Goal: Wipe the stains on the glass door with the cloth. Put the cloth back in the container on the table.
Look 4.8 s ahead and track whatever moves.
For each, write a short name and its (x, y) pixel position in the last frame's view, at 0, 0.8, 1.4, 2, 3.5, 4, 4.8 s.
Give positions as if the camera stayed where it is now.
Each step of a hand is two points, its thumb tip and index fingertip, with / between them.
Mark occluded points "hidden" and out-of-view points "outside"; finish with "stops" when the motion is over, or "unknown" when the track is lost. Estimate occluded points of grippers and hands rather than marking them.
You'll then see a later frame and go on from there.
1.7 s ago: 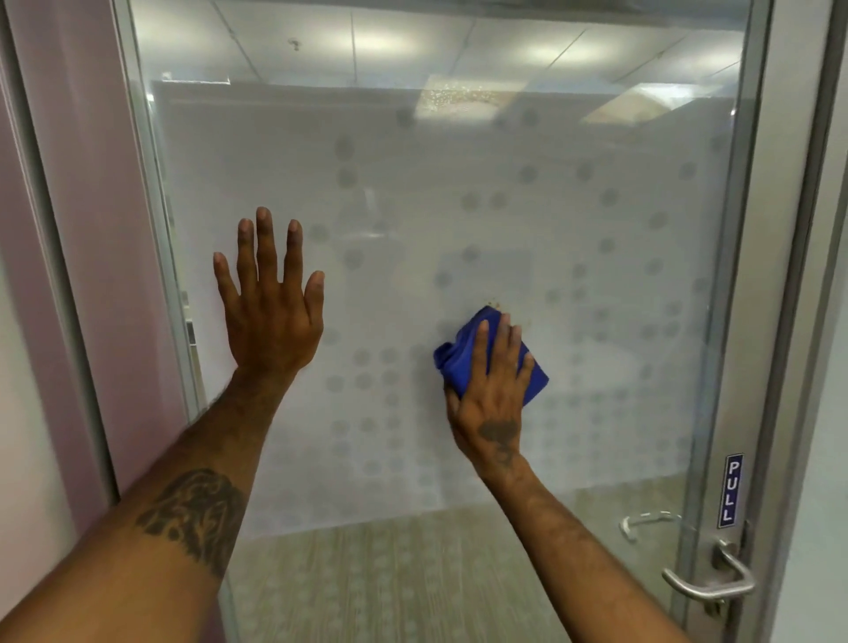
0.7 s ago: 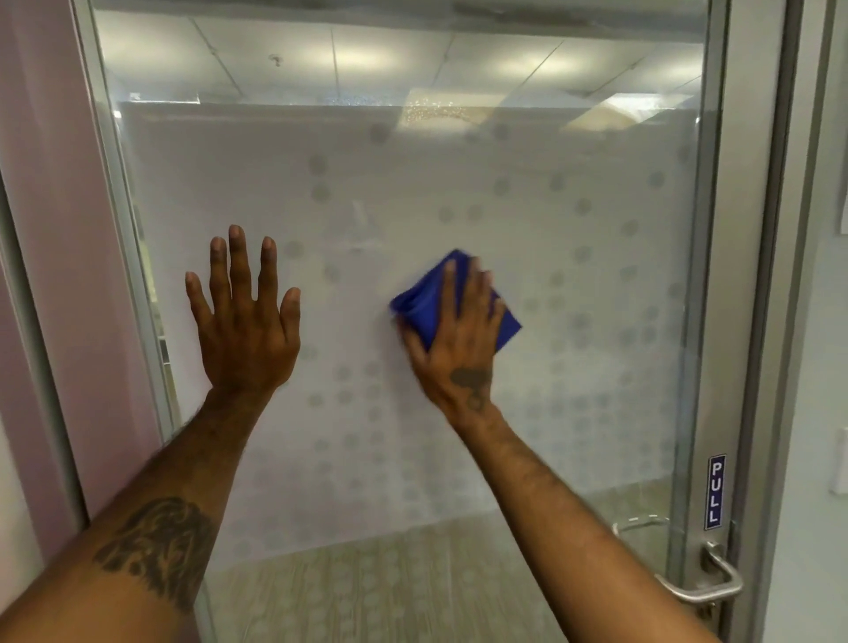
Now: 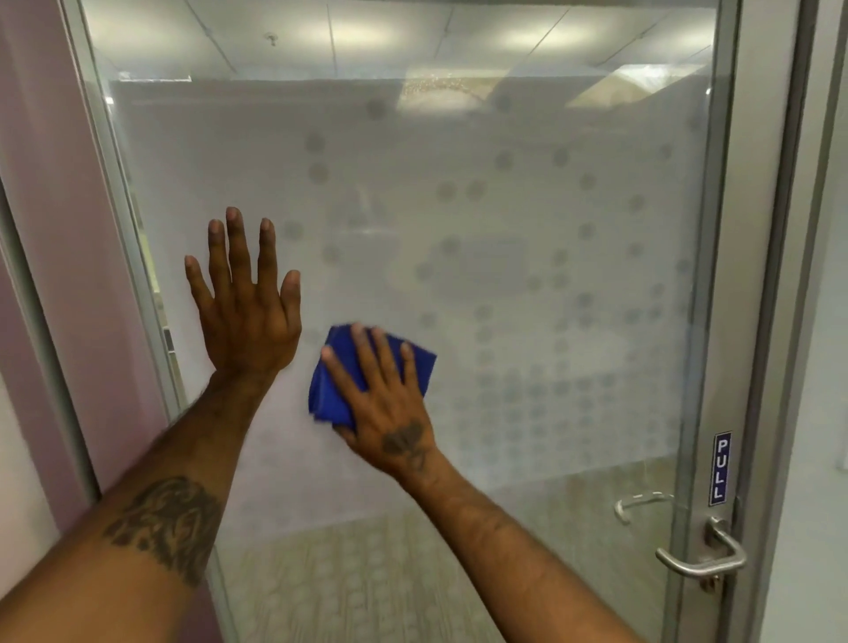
blue cloth: (368, 374) (555, 385) (507, 233) (404, 411) (522, 536) (629, 571) outside
left hand: (290, 272)/(253, 222) (288, 272)/(251, 220) (289, 273)/(252, 223) (313, 360)/(296, 339) (496, 499)/(508, 503) (597, 529)/(594, 525) outside
right hand: (325, 407)/(336, 348) (528, 376)/(580, 349) (462, 222)/(514, 190) (397, 427)/(373, 397) (537, 515)/(534, 512) (658, 550)/(651, 549) outside

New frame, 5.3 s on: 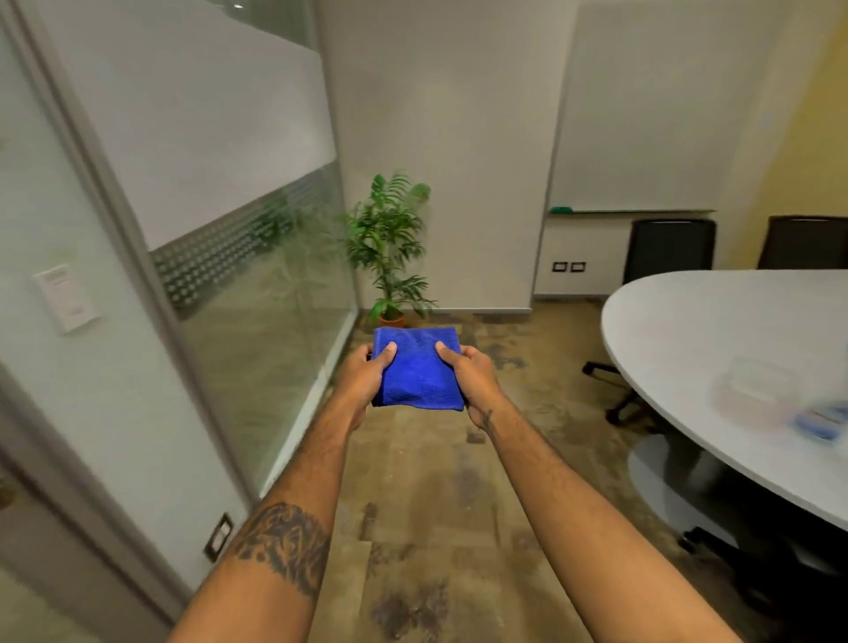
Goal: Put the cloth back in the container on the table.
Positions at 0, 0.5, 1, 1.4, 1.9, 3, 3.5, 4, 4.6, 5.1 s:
blue cloth: (417, 369) (559, 350) (648, 358) (726, 360) (768, 359) (768, 369) (758, 388) (760, 392) stops
clear spray bottle with blue trigger head: (829, 414) (829, 414) (829, 414) (829, 414) (829, 414) (829, 414) (829, 414) (829, 414) (829, 414) outside
left hand: (394, 344)/(393, 349) (542, 325)/(539, 330) (636, 334)/(632, 339) (710, 356)/(702, 343) (749, 351)/(741, 341) (754, 359)/(741, 355) (746, 376)/(735, 373) (757, 374)/(748, 370) (768, 381)/(749, 366) (768, 387)/(749, 370)
right hand: (436, 345)/(438, 351) (580, 334)/(578, 340) (675, 348)/(672, 358) (755, 350)/(753, 363) (789, 352)/(789, 361) (790, 367)/(797, 370) (780, 385)/(785, 392) (782, 382)/(792, 391) (836, 390)/outside (843, 365)/outside

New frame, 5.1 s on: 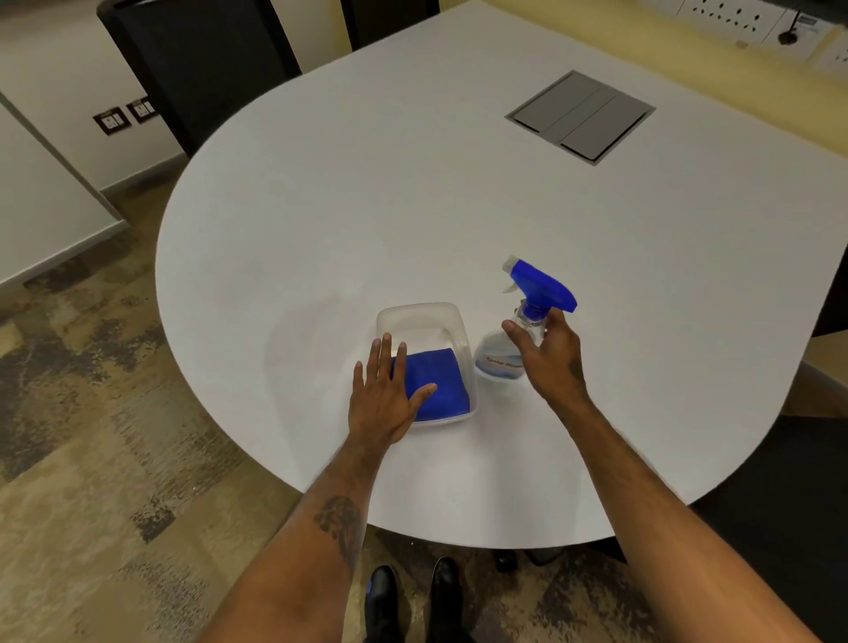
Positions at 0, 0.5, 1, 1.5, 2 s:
clear spray bottle with blue trigger head: (521, 327) (465, 264) (423, 280) (421, 290) (420, 291)
right hand: (506, 325)/(526, 307) (451, 262)/(467, 239) (408, 276)/(421, 254) (408, 289)/(420, 267) (423, 310)/(452, 271)

